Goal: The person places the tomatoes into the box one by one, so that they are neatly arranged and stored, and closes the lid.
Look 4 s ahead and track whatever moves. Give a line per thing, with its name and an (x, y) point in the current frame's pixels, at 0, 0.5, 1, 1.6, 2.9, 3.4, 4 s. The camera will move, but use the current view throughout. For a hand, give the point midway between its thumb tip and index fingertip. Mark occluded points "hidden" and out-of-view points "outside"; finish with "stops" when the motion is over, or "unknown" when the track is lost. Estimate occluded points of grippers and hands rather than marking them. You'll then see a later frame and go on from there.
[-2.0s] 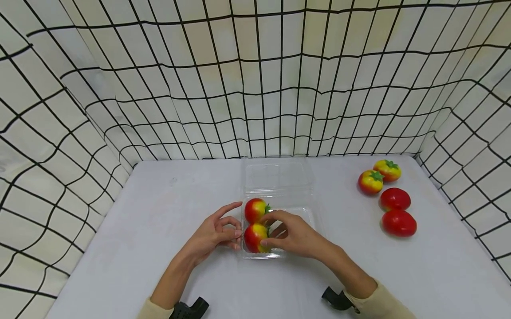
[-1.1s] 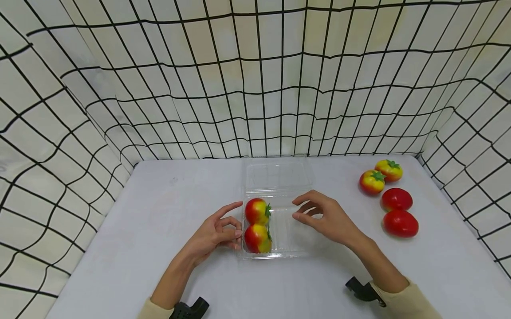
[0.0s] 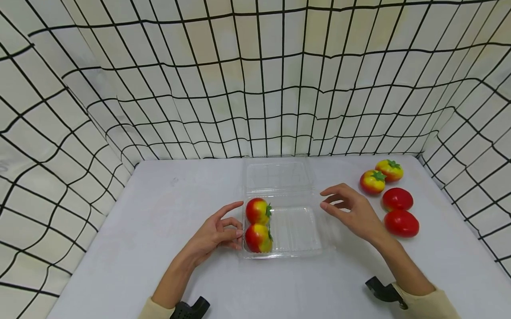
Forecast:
right hand: (311, 200) (323, 196) (332, 195) (344, 194) (369, 194) (378, 196) (388, 197)

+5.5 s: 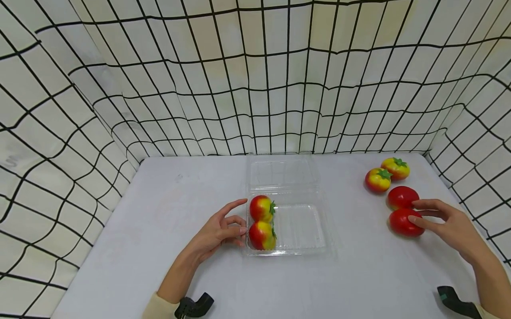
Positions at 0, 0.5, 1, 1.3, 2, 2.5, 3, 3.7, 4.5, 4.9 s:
red and yellow tomato: (406, 222) (405, 222) (398, 220) (393, 210) (386, 201) (374, 201) (362, 202) (347, 200) (333, 199) (324, 201)
right hand: (399, 209) (393, 217) (386, 217) (384, 208) (374, 197) (362, 198) (348, 197) (332, 197) (323, 192) (315, 197)

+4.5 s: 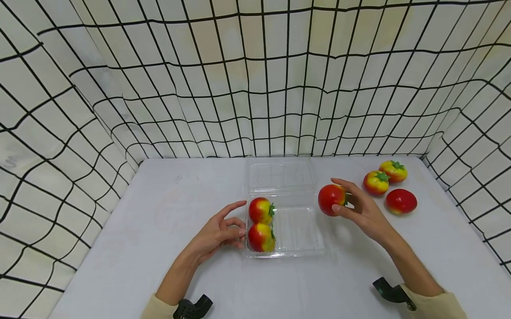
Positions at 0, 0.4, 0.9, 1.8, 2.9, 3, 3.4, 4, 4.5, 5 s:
red and yellow tomato: (332, 199) (322, 202) (312, 203) (299, 207) (288, 209) (288, 210) stops
right hand: (321, 194) (314, 199) (304, 200) (290, 204) (279, 207) stops

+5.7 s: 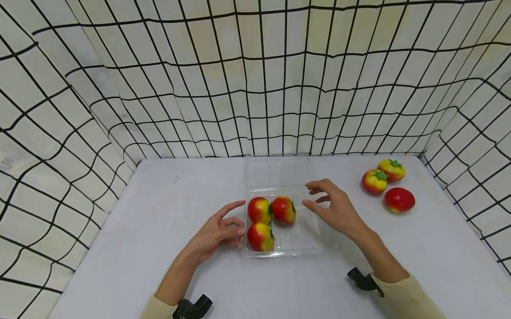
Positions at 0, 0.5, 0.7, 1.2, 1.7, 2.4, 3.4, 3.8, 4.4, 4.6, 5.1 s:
right hand: (294, 195) (304, 193) (306, 192) (316, 191) (327, 189) (343, 188) (362, 186) (372, 186) (384, 185) (385, 187) (384, 190)

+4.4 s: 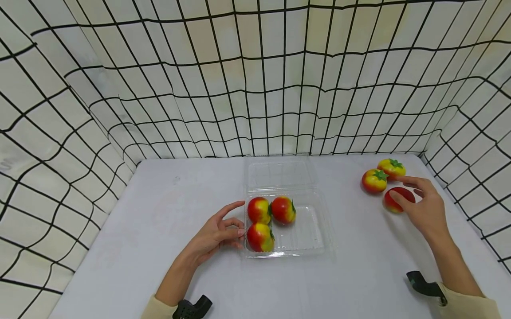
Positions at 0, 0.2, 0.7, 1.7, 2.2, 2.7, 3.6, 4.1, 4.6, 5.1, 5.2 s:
red and yellow tomato: (399, 199) (399, 199) (399, 199) (396, 199) (393, 193) (389, 188) (373, 190) (366, 191) (360, 192) (353, 192) (350, 191)
right hand: (385, 185) (385, 187) (385, 189) (384, 195) (383, 190) (379, 186) (358, 184) (349, 185) (343, 189) (339, 185) (338, 185)

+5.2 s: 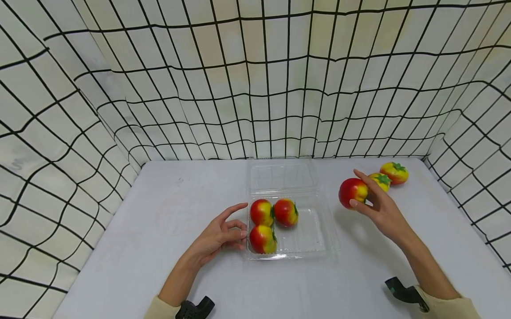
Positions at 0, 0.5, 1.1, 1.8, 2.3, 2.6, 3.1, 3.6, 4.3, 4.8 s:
red and yellow tomato: (353, 193) (345, 197) (334, 201) (321, 210) (312, 215) (306, 219) (300, 223) (294, 229) (289, 232) (288, 233)
right hand: (341, 187) (333, 195) (324, 199) (312, 207) (304, 212) (298, 216) (291, 220) (284, 226) (279, 230) (277, 231)

